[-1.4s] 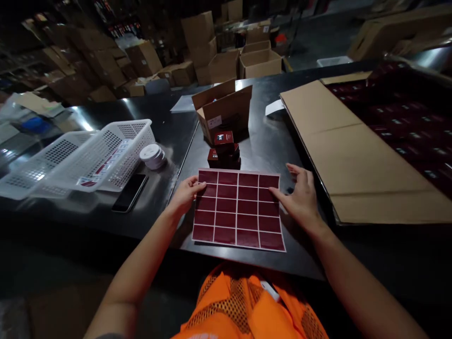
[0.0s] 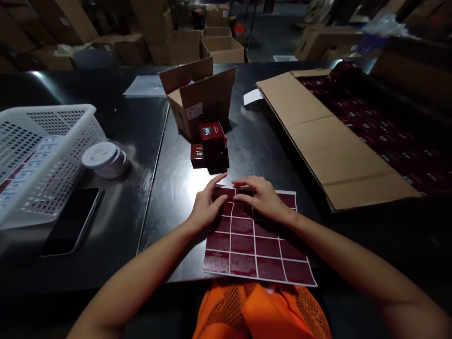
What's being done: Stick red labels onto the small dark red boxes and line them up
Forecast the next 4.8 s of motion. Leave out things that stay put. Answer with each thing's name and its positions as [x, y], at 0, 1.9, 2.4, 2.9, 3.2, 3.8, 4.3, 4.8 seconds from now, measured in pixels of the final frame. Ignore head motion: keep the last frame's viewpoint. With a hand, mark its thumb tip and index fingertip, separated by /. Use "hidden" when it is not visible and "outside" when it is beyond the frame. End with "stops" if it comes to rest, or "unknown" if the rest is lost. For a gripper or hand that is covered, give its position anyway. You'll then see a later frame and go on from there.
red label: [225, 193] hidden hidden hidden hidden [221, 192] [211, 188] [237, 194]
right hand: [233, 196]/[230, 185] [219, 201]/[215, 190] [223, 199]/[219, 193] [227, 196]/[221, 194] [227, 197]/[222, 196] [229, 201]/[220, 198] [230, 208]/[225, 211] [252, 187]/[248, 189]

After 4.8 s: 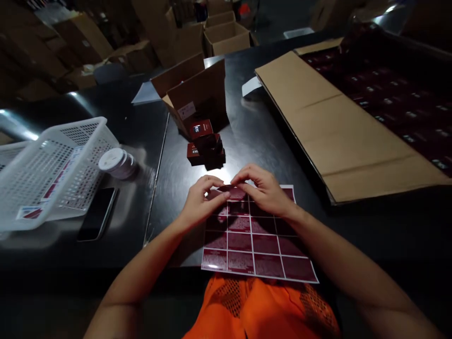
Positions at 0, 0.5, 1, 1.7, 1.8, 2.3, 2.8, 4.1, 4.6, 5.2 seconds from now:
small dark red box: [202, 133] [202, 133] [205, 130] [244, 180] [244, 176] [253, 174] [245, 175] [236, 184] [242, 188] [243, 190]
red label: [225, 188] [238, 169] [269, 133] [273, 141] [283, 128] [278, 133] [249, 152] [280, 152] [246, 187] [243, 189]
left hand: [228, 192]/[226, 187] [238, 174]/[237, 176] [216, 145]/[197, 107] [225, 166]/[247, 168] [223, 176]/[240, 164] [246, 197]/[231, 158] [244, 189]/[230, 158] [242, 187]/[236, 173] [246, 191]/[243, 178] [243, 190]/[243, 177]
right hand: [238, 180]/[233, 183] [247, 169]/[245, 172] [263, 159]/[272, 143] [247, 196]/[283, 149] [248, 194]/[285, 148] [247, 192]/[274, 151] [255, 174]/[252, 164] [270, 181]/[288, 160] [258, 181]/[258, 180] [251, 185]/[254, 184]

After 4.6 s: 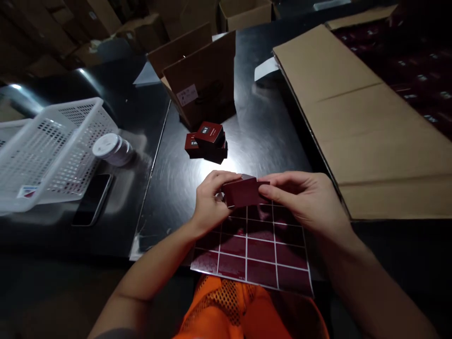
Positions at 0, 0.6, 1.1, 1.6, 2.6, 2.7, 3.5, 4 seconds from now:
small dark red box: [241, 190] [241, 192] [242, 191] [241, 190] [218, 162] [213, 160] [218, 161] [217, 160]
red label: [244, 192] [241, 193] [241, 194] [242, 193] [219, 159] [213, 157] [218, 157] [218, 157]
red label: [231, 191] [231, 191] [231, 191] [231, 191] [231, 191] [231, 191] [229, 180] [228, 179]
left hand: [244, 193]/[242, 179] [241, 193]/[242, 178] [242, 193]/[242, 179] [246, 194]/[241, 178] [223, 170]/[211, 157] [220, 167]/[205, 154] [224, 169]/[212, 158] [224, 167]/[212, 157]
right hand: [258, 188]/[259, 185] [250, 190]/[254, 189] [251, 190]/[255, 189] [251, 187]/[276, 172] [239, 200]/[237, 189] [239, 198]/[234, 189] [229, 200]/[222, 201] [228, 197]/[221, 194]

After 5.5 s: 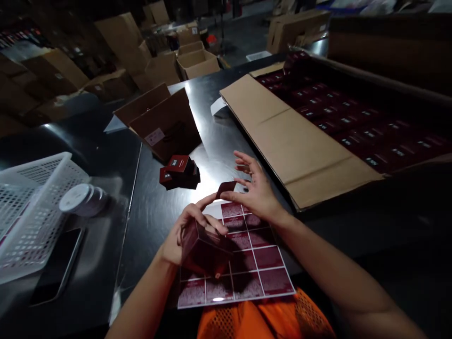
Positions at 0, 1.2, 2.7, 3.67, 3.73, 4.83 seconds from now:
small dark red box: [205, 250] [217, 206] [212, 207] [214, 215] [216, 217] [135, 189]
red label: [226, 189] [222, 192] [215, 209] [213, 220] [214, 222] hidden
left hand: [200, 257]/[205, 226] [209, 217]/[211, 194] [211, 216]/[205, 204] [210, 222]/[204, 210] [210, 222]/[204, 210] [144, 195]/[133, 180]
right hand: [220, 193]/[232, 155] [219, 220]/[217, 189] [215, 206]/[224, 209] [221, 220]/[222, 185] [222, 224]/[216, 187] [217, 215]/[210, 193]

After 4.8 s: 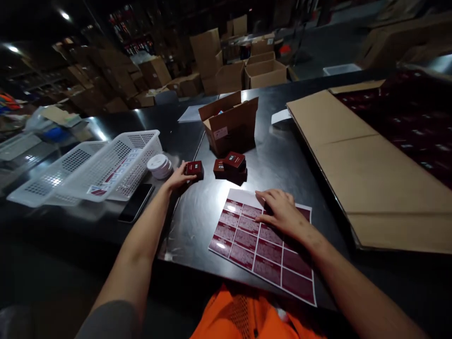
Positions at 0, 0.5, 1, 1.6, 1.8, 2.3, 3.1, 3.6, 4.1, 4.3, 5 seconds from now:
sheet of red labels: [258, 235] [258, 235] [258, 235] [258, 235] [258, 235] [256, 233] [247, 247] [244, 249] [237, 245] stops
red label: hidden hidden hidden hidden hidden [265, 203] hidden hidden [264, 202] [262, 201] [298, 158]
left hand: [197, 177]/[192, 163] [201, 180]/[188, 154] unknown
right hand: [256, 216]/[254, 195] [253, 215]/[253, 198] [254, 215]/[253, 199] [254, 215]/[252, 200] [252, 216]/[249, 200] [270, 207]/[274, 200] [254, 215]/[246, 208] [254, 219]/[246, 221] [266, 201]/[266, 199] [261, 203]/[263, 184] [273, 190]/[297, 165]

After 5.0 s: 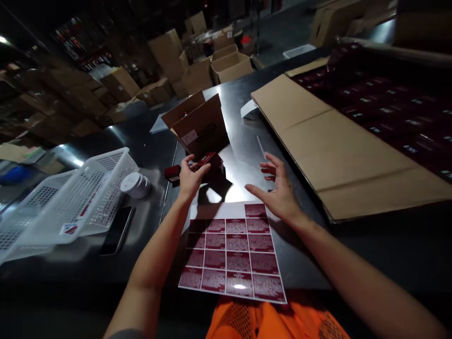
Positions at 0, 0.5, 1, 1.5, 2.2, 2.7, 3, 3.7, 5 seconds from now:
small dark red box: [206, 164] [236, 198] [228, 198] [228, 197] [236, 204] [235, 204] [235, 203] [236, 201] [219, 187]
red label: [261, 148] [258, 150] [247, 160] [259, 150] [236, 204] [235, 203] [235, 203] [237, 204] [219, 182]
left hand: [210, 165]/[197, 156] [224, 201]/[219, 181] [233, 222]/[221, 183] [231, 209]/[224, 189] [234, 209]/[231, 194] [234, 208]/[232, 195] [234, 209]/[232, 195] [231, 210]/[234, 196] [222, 187]/[211, 182]
right hand: [246, 185]/[263, 155] [240, 206]/[257, 161] [236, 206]/[251, 172] [252, 193]/[268, 163] [239, 198]/[246, 204] [238, 199]/[244, 204] [237, 199]/[244, 204] [237, 199]/[247, 204] [236, 210]/[238, 201]

